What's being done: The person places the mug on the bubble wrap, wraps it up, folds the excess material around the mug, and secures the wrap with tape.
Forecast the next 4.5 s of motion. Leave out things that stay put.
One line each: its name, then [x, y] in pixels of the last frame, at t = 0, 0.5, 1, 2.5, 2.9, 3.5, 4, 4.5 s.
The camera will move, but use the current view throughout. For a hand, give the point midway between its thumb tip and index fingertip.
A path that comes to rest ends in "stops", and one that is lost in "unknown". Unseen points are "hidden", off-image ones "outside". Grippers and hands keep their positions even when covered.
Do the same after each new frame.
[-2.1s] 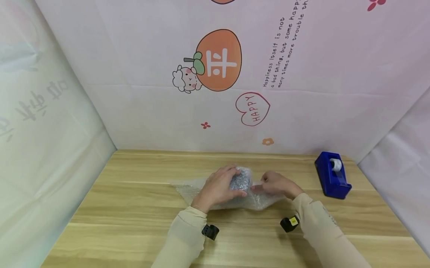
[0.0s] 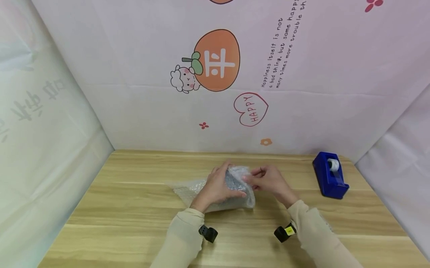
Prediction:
left hand: [243, 176] [241, 175] [240, 176] [219, 187] [219, 196] [213, 188] [210, 194] [212, 182]

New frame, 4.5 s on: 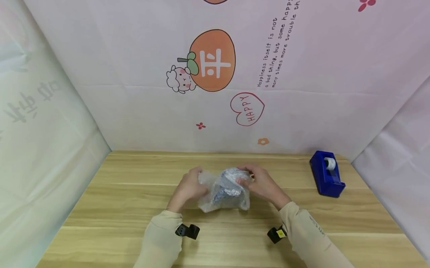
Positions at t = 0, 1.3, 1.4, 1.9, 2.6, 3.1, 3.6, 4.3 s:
bubble wrap bundle with mug inside: [226, 191] [229, 189] [231, 189] [236, 190] stops
left hand: [210, 182] [227, 171] [230, 171] [238, 179] [240, 181] [240, 182] [243, 187] [241, 190]
right hand: [241, 174] [242, 175] [242, 176] [246, 180] [251, 184] [250, 181] [246, 180] [246, 188]

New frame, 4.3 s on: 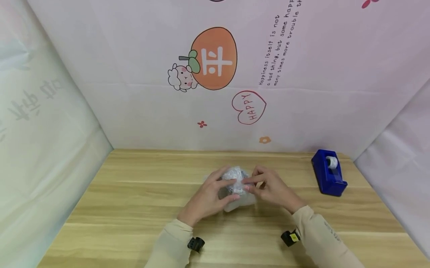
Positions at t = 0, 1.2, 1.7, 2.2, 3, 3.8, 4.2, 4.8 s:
strip of clear tape: hidden hidden [339, 173] [340, 177] [340, 178] [338, 186] stops
right hand: [248, 187] [342, 181] [347, 177] [346, 183] [345, 185] [341, 193] [338, 197] [339, 188]

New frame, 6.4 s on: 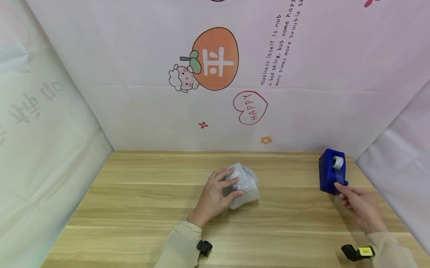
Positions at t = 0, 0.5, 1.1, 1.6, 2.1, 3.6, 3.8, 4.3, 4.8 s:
strip of clear tape: [341, 185] [340, 185] [341, 184] [340, 184] hidden [247, 179] stops
right hand: [340, 187] [341, 188] [342, 189] [349, 191] unknown

